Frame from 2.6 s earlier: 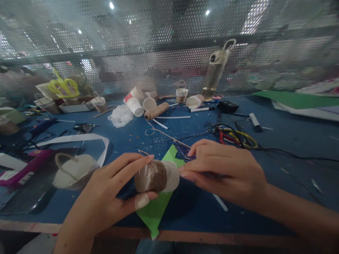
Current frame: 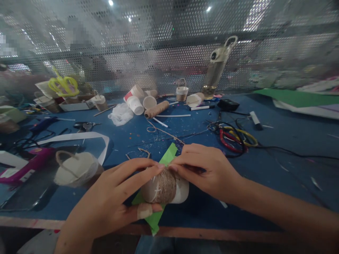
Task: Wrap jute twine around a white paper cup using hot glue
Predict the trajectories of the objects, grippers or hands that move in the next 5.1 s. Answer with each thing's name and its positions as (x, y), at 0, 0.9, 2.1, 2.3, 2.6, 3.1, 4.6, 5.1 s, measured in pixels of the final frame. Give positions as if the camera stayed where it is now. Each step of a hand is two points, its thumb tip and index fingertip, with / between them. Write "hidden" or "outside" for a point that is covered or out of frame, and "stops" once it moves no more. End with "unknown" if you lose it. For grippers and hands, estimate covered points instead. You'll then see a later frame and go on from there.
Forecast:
twine-wrapped white paper cup: (166, 187) (161, 181) (160, 179) (161, 179) (163, 178) (160, 171) stops
blue hot glue gun: hidden (199, 160) (237, 131) (207, 140) (191, 147) (219, 157) (232, 194) (233, 192)
left hand: (156, 203)/(160, 169) (140, 186)/(158, 170) (140, 187)/(157, 183) (140, 187)/(159, 184) (140, 185)/(157, 182) (140, 180)/(155, 170) (146, 179)/(155, 169) (144, 178)/(156, 169)
right hand: (171, 163)/(171, 171) (217, 164)/(194, 155) (211, 145)/(211, 143) (187, 152)/(181, 149) (176, 159)/(173, 151) (193, 165)/(196, 166) (219, 186)/(212, 182) (223, 182)/(220, 181)

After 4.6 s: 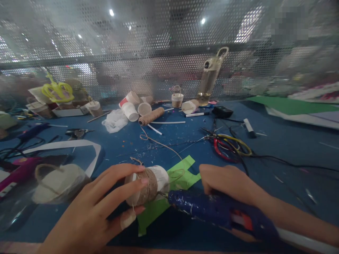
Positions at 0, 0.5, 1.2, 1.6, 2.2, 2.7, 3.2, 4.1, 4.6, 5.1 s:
left hand: (132, 197)/(141, 185) (129, 196)/(143, 185) (129, 196)/(142, 186) (127, 197)/(142, 187) (130, 198)/(141, 188) (128, 199)/(141, 188) (129, 199)/(141, 187) (124, 200)/(141, 192) (128, 199)/(139, 188) (129, 198)/(140, 188)
right hand: (211, 201)/(204, 198) (214, 198)/(211, 198) (214, 189)/(208, 200) (208, 203)/(216, 200) (210, 192)/(207, 202) (212, 197)/(214, 202) (211, 198)/(213, 199) (213, 200)/(216, 198) unknown

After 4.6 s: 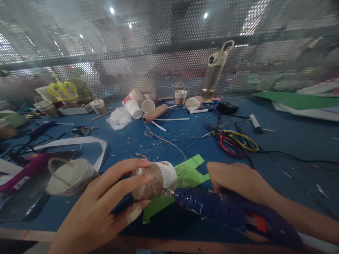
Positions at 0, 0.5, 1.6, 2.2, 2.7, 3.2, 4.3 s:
twine-wrapped white paper cup: (155, 179) (154, 180) (154, 179) (153, 179) (152, 179) (157, 188) (162, 194)
blue hot glue gun: (235, 205) (234, 205) (203, 158) (198, 166) stops
jute twine strand: (174, 145) (174, 145) (174, 145) (168, 147) (169, 146) (170, 145) (170, 148)
left hand: (137, 190)/(148, 180) (139, 189)/(149, 179) (139, 189)/(143, 173) (138, 191)/(143, 173) (141, 189)/(142, 168) (145, 198)/(148, 176) (149, 209)/(151, 188)

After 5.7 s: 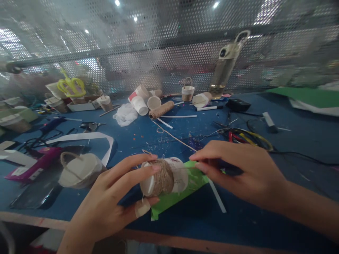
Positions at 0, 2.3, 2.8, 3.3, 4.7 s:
twine-wrapped white paper cup: (164, 176) (173, 165) (174, 177) (168, 177) (167, 176)
blue hot glue gun: (208, 164) (254, 145) (242, 146) (256, 178) (241, 204)
jute twine strand: (184, 144) (194, 142) stops
left hand: (151, 188)/(157, 169) (152, 172)/(178, 172) (157, 190)/(172, 180) (149, 188)/(166, 176) (150, 183)/(171, 174)
right hand: (197, 163)/(190, 163) (253, 147)/(243, 139) (207, 154)/(221, 155) (224, 172)/(244, 177) (220, 171)/(221, 185)

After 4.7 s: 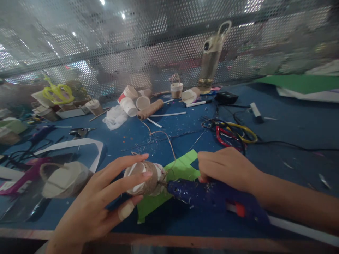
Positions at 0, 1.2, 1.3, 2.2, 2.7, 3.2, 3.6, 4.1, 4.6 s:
twine-wrapped white paper cup: (146, 179) (146, 181) (146, 182) (148, 183) (147, 188) (151, 190) (149, 189) (152, 192) (155, 195)
blue hot glue gun: (218, 199) (219, 197) (219, 197) (205, 158) (194, 148) (203, 145) stops
left hand: (131, 187)/(149, 176) (125, 191)/(148, 182) (125, 190)/(149, 181) (125, 193)/(144, 182) (129, 194)/(142, 176) (137, 199)/(151, 181) (137, 198)/(152, 183) (137, 201)/(154, 185) (139, 204)/(157, 190)
right hand: (201, 168)/(202, 181) (207, 165)/(203, 179) (207, 166)/(203, 180) (204, 158)/(209, 160) (200, 154)/(183, 142) (175, 191)/(172, 191) (177, 189)/(175, 192) (176, 182)/(176, 187) (175, 181)/(176, 189)

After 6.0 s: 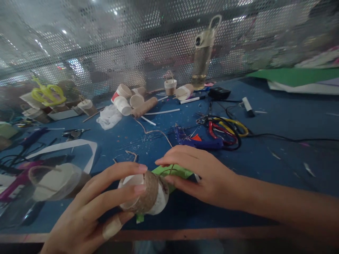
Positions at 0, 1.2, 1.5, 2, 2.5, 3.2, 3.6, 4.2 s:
twine-wrapped white paper cup: (145, 193) (155, 169) (152, 166) (147, 163) (145, 159) (147, 168) (146, 170) (144, 171)
blue hot glue gun: (196, 140) (196, 140) (196, 140) (196, 140) (196, 140) (189, 145) (191, 146) (203, 127)
jute twine strand: (167, 140) (161, 136) stops
left hand: (122, 198)/(144, 188) (145, 181)/(148, 165) (136, 177)/(152, 167) (124, 179)/(162, 170) (130, 172)/(158, 170) (130, 179)/(151, 165) (132, 180)/(151, 166) (130, 182)/(150, 170)
right hand: (164, 180)/(156, 167) (167, 180)/(158, 153) (166, 179)/(156, 152) (172, 169)/(158, 154) (170, 181)/(166, 161) (201, 148)/(193, 146) (201, 148)/(196, 142) (189, 134)/(197, 129)

